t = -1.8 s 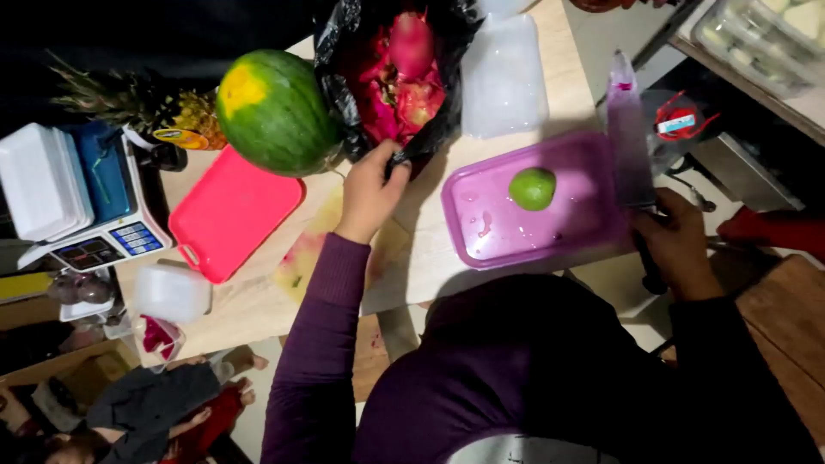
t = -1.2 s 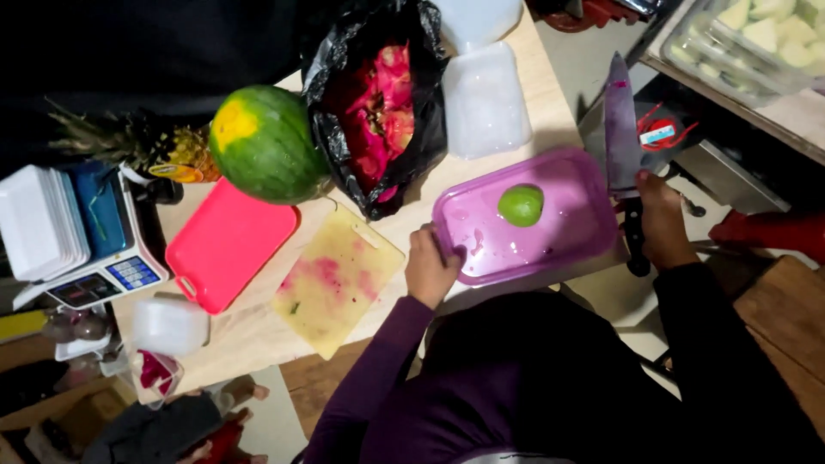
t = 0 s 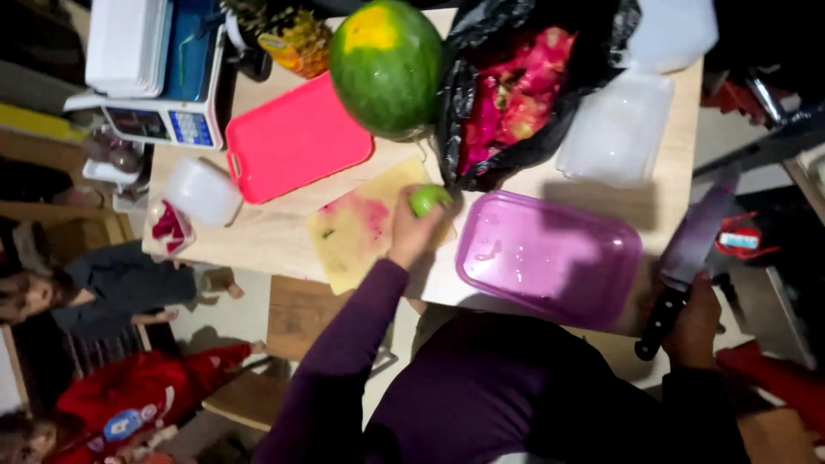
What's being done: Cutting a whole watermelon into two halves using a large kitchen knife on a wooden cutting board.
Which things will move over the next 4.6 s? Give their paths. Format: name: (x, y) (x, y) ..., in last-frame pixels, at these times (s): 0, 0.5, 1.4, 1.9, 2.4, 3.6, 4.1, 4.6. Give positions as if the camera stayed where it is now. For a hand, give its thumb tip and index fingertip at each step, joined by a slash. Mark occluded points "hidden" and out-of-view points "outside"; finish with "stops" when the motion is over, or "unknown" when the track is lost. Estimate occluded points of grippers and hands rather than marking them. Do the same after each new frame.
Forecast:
small green fruit: (429, 201) (403, 201) (604, 202) (698, 150) (710, 181) hidden (634, 204) (634, 204)
large black-handled kitchen knife: (690, 258) (717, 273) (724, 269) (745, 369) (735, 337) (731, 303) (421, 226) (370, 240)
left hand: (444, 210)/(425, 189) (399, 186)/(408, 195) (600, 237)/(615, 184) (695, 179)/(702, 136) (696, 213)/(715, 165) (670, 221)/(693, 198) (454, 250)/(454, 237) (379, 250)/(384, 253)
right hand: (704, 272)/(672, 277) (734, 289)/(703, 295) (726, 296)/(698, 294) (736, 390)/(702, 386) (734, 362)/(688, 358) (734, 339)/(701, 346) (486, 246)/(483, 214) (594, 214)/(604, 211)

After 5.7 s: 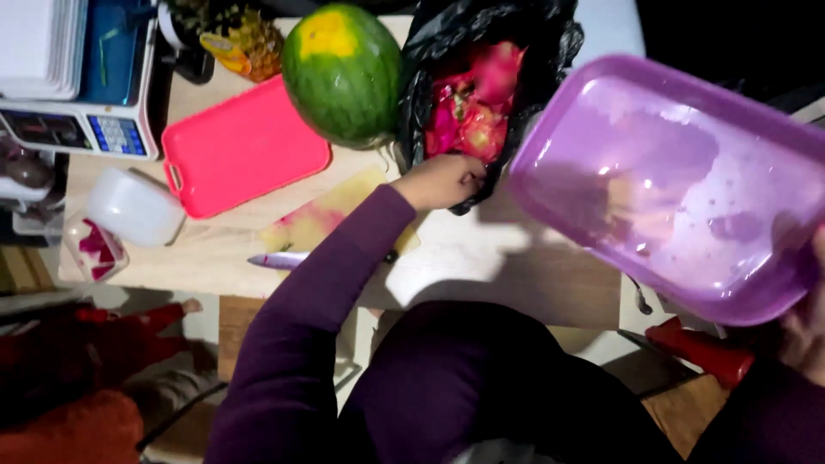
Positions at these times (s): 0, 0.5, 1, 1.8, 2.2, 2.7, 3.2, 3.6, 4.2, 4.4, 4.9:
purple plastic container: (677, 188) (635, 101) (640, 50) (623, 13) hidden hidden hidden (549, 63) (403, 6) outside outside
black plastic bag of dragon fruit peels: (480, 101) (457, 98) (449, 88) (448, 89) (445, 96) (458, 99) (446, 92) (473, 162) (517, 84) (509, 82) (498, 113)
left hand: (472, 178)/(484, 178) (460, 98)/(469, 110) (473, 93)/(467, 100) (468, 62)/(487, 76) (487, 91)/(490, 96) (486, 85)/(488, 80) (487, 82)/(493, 68) (415, 58)/(434, 58) outside outside outside
right hand: (821, 229)/(791, 252) (773, 118)/(765, 76) (737, 27)/(757, 82) outside/(727, 54) unknown

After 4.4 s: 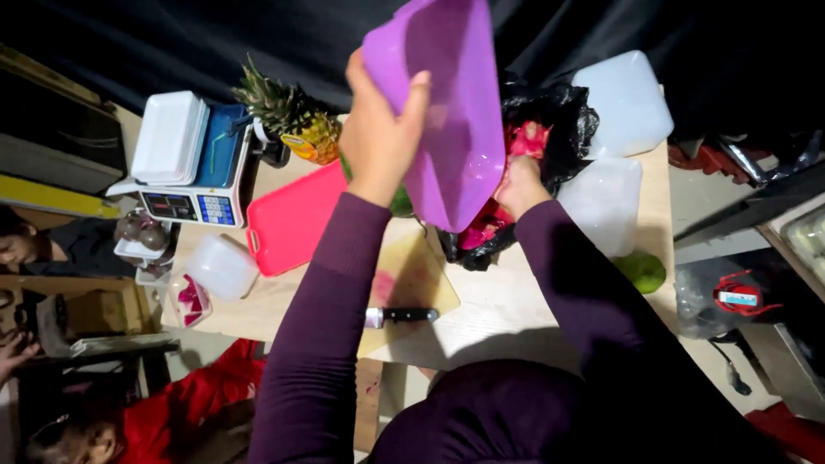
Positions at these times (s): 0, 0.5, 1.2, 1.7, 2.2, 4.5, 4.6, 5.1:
purple plastic container: (441, 110) (517, 92) (347, 198) (382, 314) (472, 323) (504, 316) stops
black plastic bag of dragon fruit peels: (528, 157) (519, 183) (520, 170) (487, 174) (486, 194) (476, 185) stops
left hand: (421, 78)/(365, 54) (540, 104)/(478, 63) (260, 224)/(272, 199) (329, 350)/(353, 333) (423, 347)/(412, 338) (337, 383)/(343, 380) (337, 378)/(342, 376) (311, 341)/(310, 338)
right hand: (507, 161)/(501, 152) (533, 120)/(519, 118) (507, 136)/(521, 150) (508, 142)/(506, 143) (513, 167)/(518, 156) (510, 154)/(512, 141) (512, 138)/(524, 146) (526, 162)/(534, 142)

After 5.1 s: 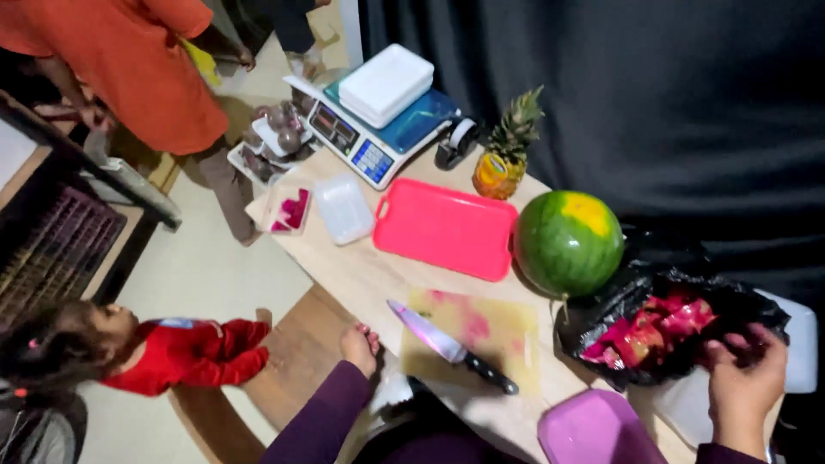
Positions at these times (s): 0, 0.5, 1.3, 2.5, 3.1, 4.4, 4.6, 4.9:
left hand: (361, 331)/(362, 328) (368, 340)/(364, 323) (370, 329)/(373, 319) (344, 303)/(355, 321) (364, 292)/(359, 283) (396, 366)/(394, 356) (392, 367)/(390, 353) (393, 368)/(388, 360)
right hand: (718, 342)/(739, 332) (709, 414)/(710, 402) (679, 390)/(685, 384) (666, 397)/(676, 395) outside outside outside outside/(787, 462)

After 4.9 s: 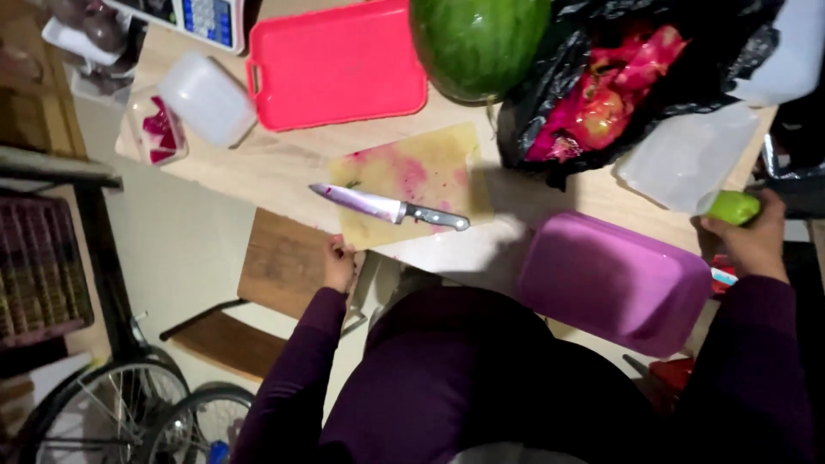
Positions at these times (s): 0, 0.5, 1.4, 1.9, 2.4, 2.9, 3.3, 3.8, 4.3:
large black-handled kitchen knife: (389, 209) (394, 209) (524, 214) (628, 264) (703, 289) outside outside (784, 275) (774, 275)
pale yellow cutting board: (410, 186) (410, 186) (406, 182) (395, 173) (393, 243) (685, 371) (663, 285) (628, 280) (624, 285)
left hand: (350, 246)/(342, 240) (354, 244)/(343, 239) (340, 231)/(348, 231) (344, 219)/(353, 219) (305, 296)/(332, 278) (546, 330)/(555, 334) (565, 227)/(561, 236) (555, 212)/(551, 201) (555, 220)/(546, 206)
right hand: (706, 220)/(758, 191) (452, 226)/(444, 210) (531, 283)/(543, 255) (575, 340)/(602, 329) (613, 353)/(648, 349) (764, 421)/(819, 402) (773, 330)/(789, 341) (717, 312)/(721, 324) (701, 321)/(717, 321)

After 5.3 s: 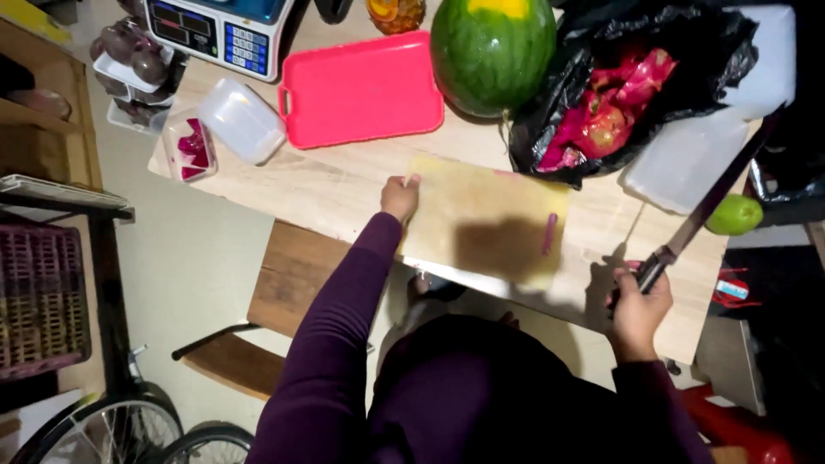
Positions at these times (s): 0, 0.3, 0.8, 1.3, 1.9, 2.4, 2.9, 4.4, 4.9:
large black-handled kitchen knife: (696, 219) (631, 204) (571, 205) (537, 195) (591, 219) (599, 225) (591, 150) outside (654, 58)
pinkish-red plastic tray: (361, 90) (361, 90) (371, 104) (374, 143) (336, 136) (332, 135) stops
left hand: (416, 177)/(406, 182) (374, 155)/(365, 153) (347, 164)/(351, 157) (378, 205)/(380, 199) (367, 196)/(363, 181) (373, 179)/(364, 160) (518, 97)/(492, 32) (437, 75)/(407, 51) (418, 184)/(412, 170)
right hand: (619, 271)/(626, 268) (576, 266)/(583, 267) (527, 262)/(536, 260) (492, 266)/(499, 248) (532, 273)/(541, 267) (533, 272)/(541, 271) (523, 200)/(530, 201) (527, 32)/(539, 37) (561, 129)/(600, 133)

